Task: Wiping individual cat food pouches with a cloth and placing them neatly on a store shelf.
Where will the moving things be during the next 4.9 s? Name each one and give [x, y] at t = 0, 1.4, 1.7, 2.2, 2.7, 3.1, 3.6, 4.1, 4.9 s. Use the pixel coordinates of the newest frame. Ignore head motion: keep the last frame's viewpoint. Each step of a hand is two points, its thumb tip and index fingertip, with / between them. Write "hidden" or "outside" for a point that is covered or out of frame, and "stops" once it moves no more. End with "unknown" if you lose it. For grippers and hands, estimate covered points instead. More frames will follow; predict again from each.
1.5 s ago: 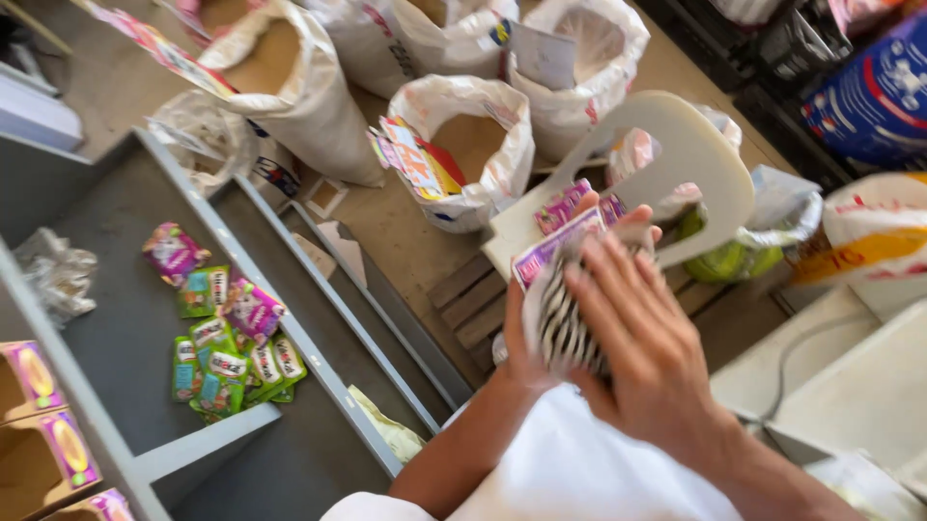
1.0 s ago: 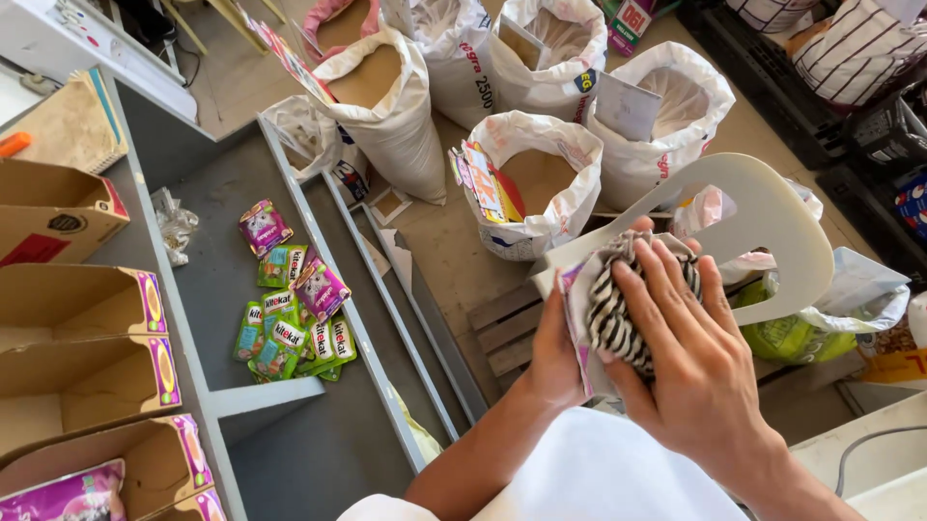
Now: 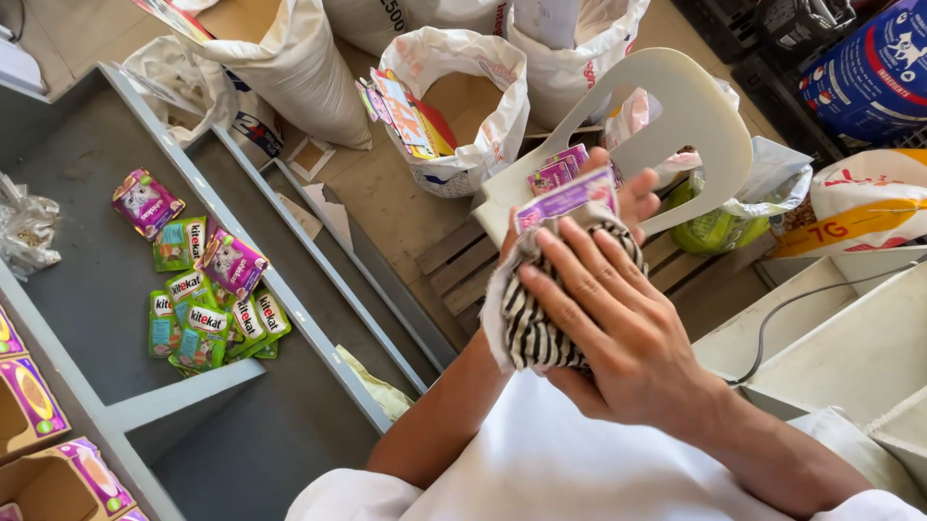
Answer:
purple Whiskas cat food pouch: [575, 240] [582, 250] [579, 261] [568, 213] [605, 202] [619, 177] [613, 190] [592, 192] [477, 153]
black-and-white striped cloth: [553, 297] [584, 298] [568, 312] [595, 261] [624, 196] [671, 224] [649, 208] [662, 181] [610, 150]
left hand: [522, 207]/[600, 147] [521, 226]/[610, 165] [581, 215]/[616, 182] [524, 200]/[577, 127] [533, 206]/[596, 114] [581, 181]/[591, 102] [595, 205]/[575, 127] [554, 195]/[536, 126] [421, 150]/[441, 72]
right hand: [525, 353]/[522, 270] [548, 355]/[552, 277] [543, 369]/[532, 288] [577, 308]/[589, 218] [621, 251]/[605, 160] [668, 291]/[647, 210] [662, 256]/[628, 180] [682, 219]/[643, 161] [623, 133]/[608, 146]

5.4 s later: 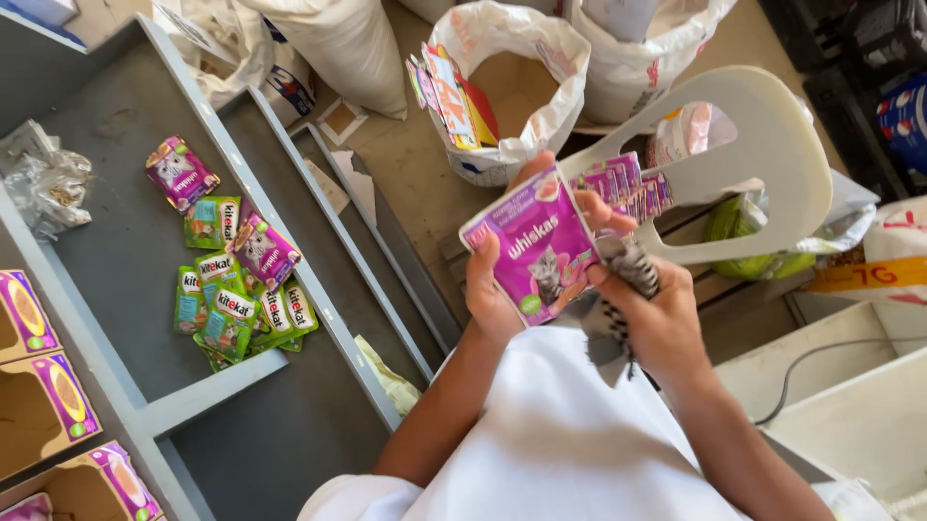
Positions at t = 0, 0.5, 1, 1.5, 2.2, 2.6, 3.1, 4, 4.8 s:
purple Whiskas cat food pouch: [536, 247] [511, 230] [529, 227] [563, 226] [527, 207] [519, 216] [528, 205] [525, 208] [573, 225]
black-and-white striped cloth: [618, 304] [590, 323] [600, 321] [612, 325] [540, 283] [581, 253] [590, 255] [570, 294] [559, 259]
left hand: [493, 237]/[545, 158] [453, 239]/[464, 145] [454, 238]/[500, 132] [483, 220]/[609, 171] [428, 194]/[534, 126] [437, 197]/[523, 115] [440, 184]/[529, 103] [434, 189]/[522, 107] [557, 184]/[607, 163]
right hand: [596, 278]/[593, 282] [572, 288]/[562, 275] [589, 282]/[581, 263] [591, 284]/[583, 285] [541, 335]/[541, 279] [560, 322]/[554, 256] [577, 321]/[565, 255] [571, 339]/[550, 273] [556, 307]/[540, 233]

